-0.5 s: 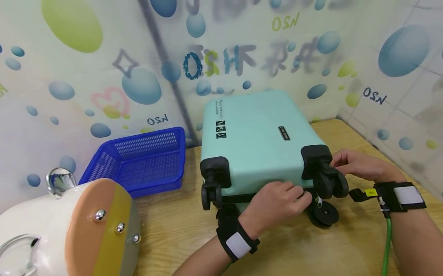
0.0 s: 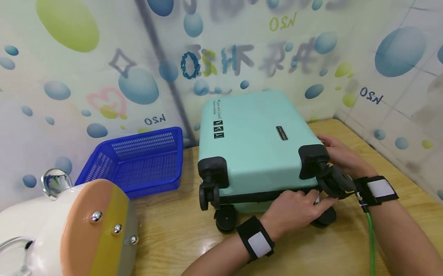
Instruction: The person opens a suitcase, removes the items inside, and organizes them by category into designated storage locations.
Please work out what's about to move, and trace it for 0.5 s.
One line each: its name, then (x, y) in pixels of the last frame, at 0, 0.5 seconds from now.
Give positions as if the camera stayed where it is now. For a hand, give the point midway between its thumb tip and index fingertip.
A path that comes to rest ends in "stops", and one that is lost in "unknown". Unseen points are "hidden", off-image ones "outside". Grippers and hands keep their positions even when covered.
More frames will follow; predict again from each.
left hand: (332, 199) (322, 204)

